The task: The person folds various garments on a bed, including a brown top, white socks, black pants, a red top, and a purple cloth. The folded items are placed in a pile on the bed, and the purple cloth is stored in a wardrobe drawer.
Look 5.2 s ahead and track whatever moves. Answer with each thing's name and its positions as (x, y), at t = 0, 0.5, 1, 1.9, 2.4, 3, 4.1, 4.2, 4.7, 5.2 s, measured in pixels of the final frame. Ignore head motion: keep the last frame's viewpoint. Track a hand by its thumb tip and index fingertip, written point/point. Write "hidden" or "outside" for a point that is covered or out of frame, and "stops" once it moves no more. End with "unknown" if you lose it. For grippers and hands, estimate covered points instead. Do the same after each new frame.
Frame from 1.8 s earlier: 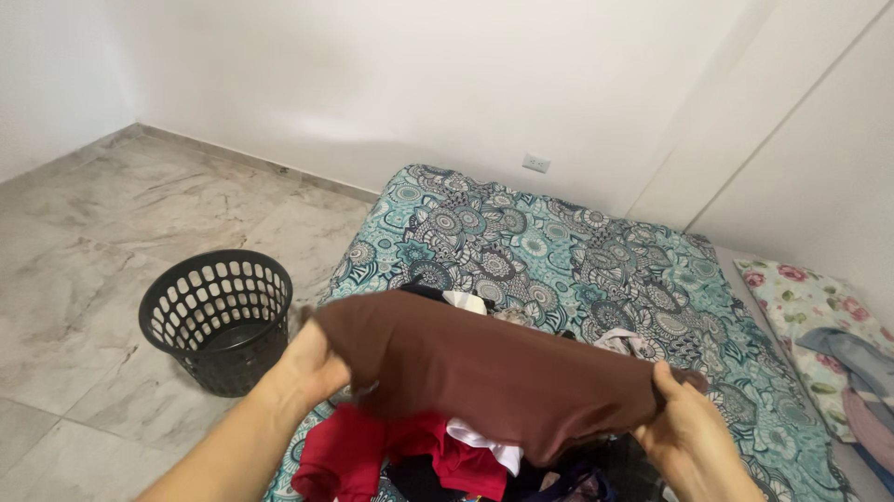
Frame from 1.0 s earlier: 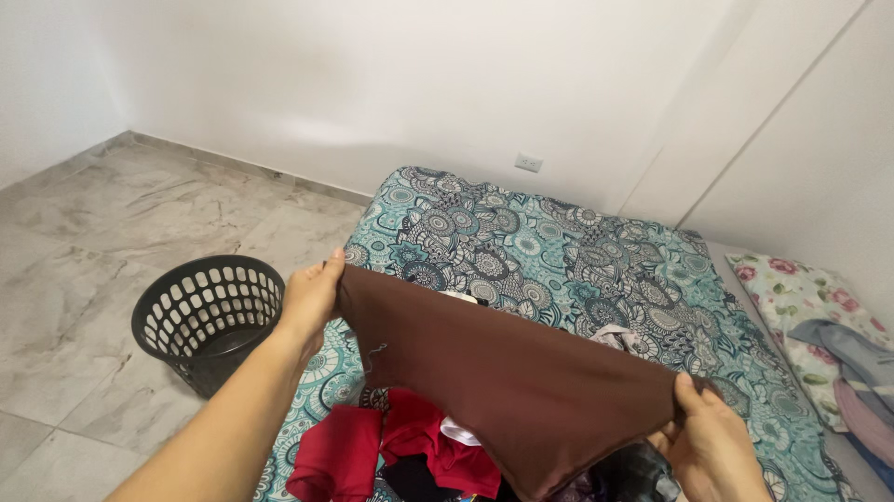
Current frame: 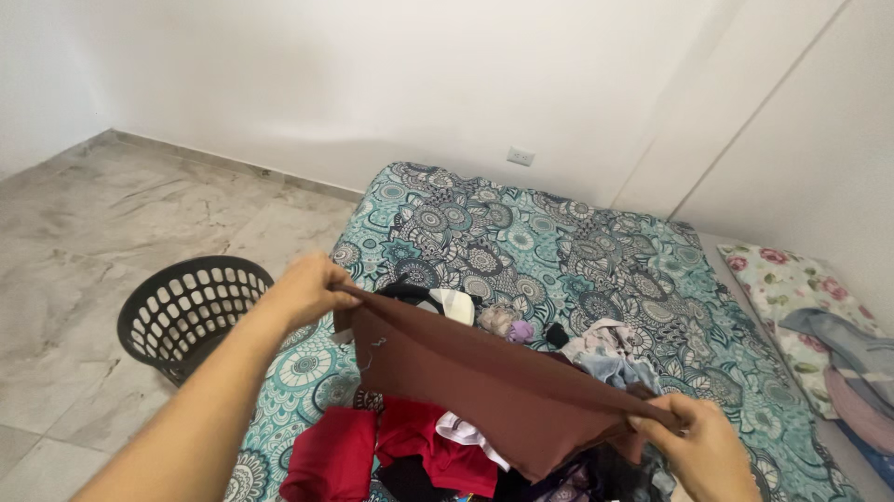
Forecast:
brown garment: (496, 390) (493, 409) (522, 445) (535, 432) (549, 371) (499, 360) (454, 451) (429, 447) (417, 424) outside
left hand: (351, 303)/(351, 298) (413, 299)/(401, 293) (545, 385)/(535, 385) (486, 410)/(513, 387) (461, 307)/(469, 292) (550, 269)/(538, 279) (454, 438)/(458, 428) (433, 437)/(435, 426) (412, 436)/(425, 401) outside/(358, 499)
right hand: (638, 424)/(648, 418) (631, 374)/(621, 379) (558, 373)/(557, 384) (580, 385)/(569, 366) (627, 342)/(618, 320) (564, 298)/(562, 288) (526, 403)/(536, 404) (522, 414)/(529, 410) (482, 417)/(485, 386) (479, 469)/(480, 451)

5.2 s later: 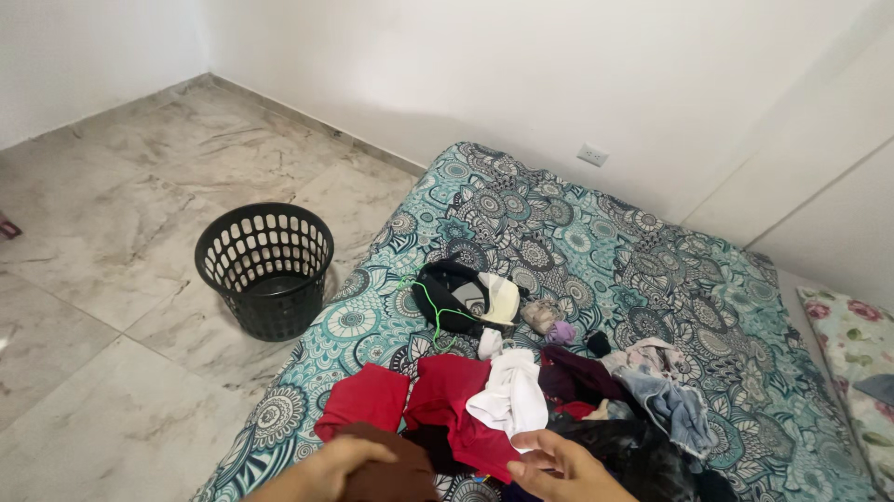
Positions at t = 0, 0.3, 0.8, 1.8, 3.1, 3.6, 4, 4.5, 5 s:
brown garment: (387, 470) (354, 409) (363, 402) (367, 386) stops
white garment: (508, 395) (508, 395) (508, 395) (563, 397) (782, 435) (682, 416) (629, 413) (585, 406) (578, 365)
left hand: (374, 497)/(395, 462) (353, 397)/(359, 381) (348, 436)/(344, 410) (517, 444)/(520, 428) (692, 411)/(688, 370) (633, 402)/(628, 380) (462, 304)/(453, 304) (471, 262)/(479, 250) (463, 256)/(483, 235)
right hand: (516, 465)/(516, 448) (516, 466)/(515, 450) (513, 474)/(513, 459) outside (675, 414)/(669, 389) (727, 369)/(717, 354) (740, 389)/(733, 379) (693, 453)/(692, 446) (690, 470)/(713, 484)

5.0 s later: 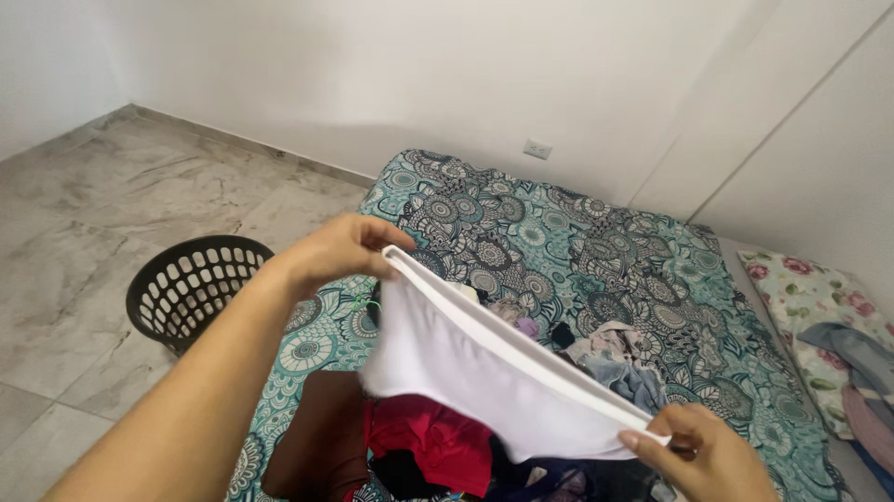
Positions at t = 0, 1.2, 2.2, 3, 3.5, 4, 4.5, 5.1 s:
white garment: (489, 374) (559, 451) (555, 474) outside outside outside hidden hidden
left hand: (389, 275)/(408, 251) (596, 387)/(615, 361) (512, 430)/(529, 403) (658, 452)/(648, 452) outside outside unknown
right hand: (635, 444)/(658, 454) (579, 432)/(595, 385) (615, 467)/(605, 431) outside/(742, 483) outside outside unknown

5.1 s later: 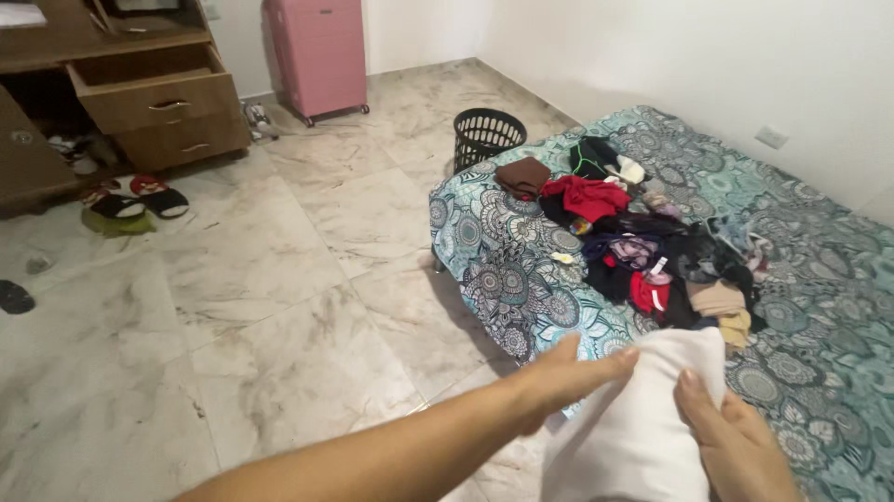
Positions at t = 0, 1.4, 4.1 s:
white garment: (643, 425) outside outside
left hand: (626, 359)/(567, 347) outside outside
right hand: (692, 384)/(663, 386) outside outside

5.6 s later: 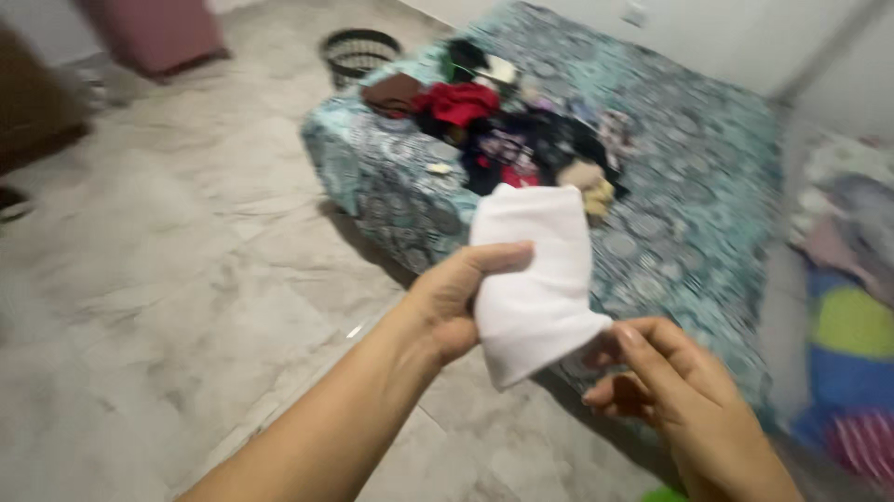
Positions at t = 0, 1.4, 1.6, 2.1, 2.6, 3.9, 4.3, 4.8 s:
white garment: (535, 283) (427, 30) (425, 23) (434, 1) (425, 6) (366, 65) (381, 61) (381, 61)
left hand: (527, 250)/(540, 237) outside outside outside outside (386, 55)/(384, 56) (422, 51)/(427, 58) (439, 71)/(446, 79)
right hand: (628, 330)/(602, 340) (437, 39)/(439, 43) (440, 34)/(437, 36) (445, 8)/(452, 10) (434, 11)/(435, 19) (414, 23)/(416, 34) (426, 26)/(431, 34) (453, 6)/(462, 19)

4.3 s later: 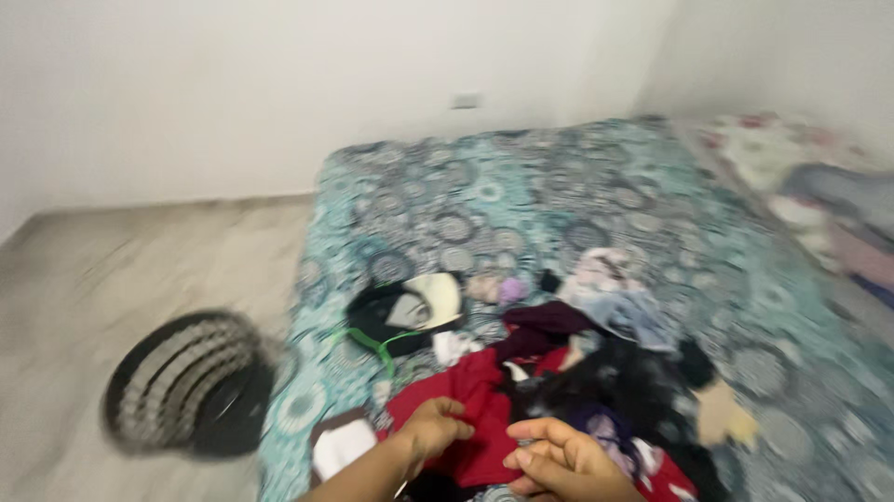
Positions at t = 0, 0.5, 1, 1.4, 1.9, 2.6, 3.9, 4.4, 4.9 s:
black and gray mottled garment: (615, 383) (615, 383) (615, 383) (615, 383) (615, 383) (635, 373) (630, 392) (597, 379) (597, 346)
left hand: (471, 432)/(462, 412) (538, 453)/(534, 437) (544, 446)/(543, 437) (546, 374)/(540, 360) (550, 358)/(533, 338) (605, 398)/(578, 371) (670, 316)/(672, 316) (604, 365)/(619, 346) (541, 225)/(571, 259)
right hand: (526, 457)/(513, 435) (625, 448)/(610, 424) (608, 451)/(598, 434) (598, 390)/(591, 362) (629, 382)/(622, 361) (651, 404)/(639, 393) (691, 312)/(626, 321) (672, 304)/(618, 319) (708, 248)/(663, 290)

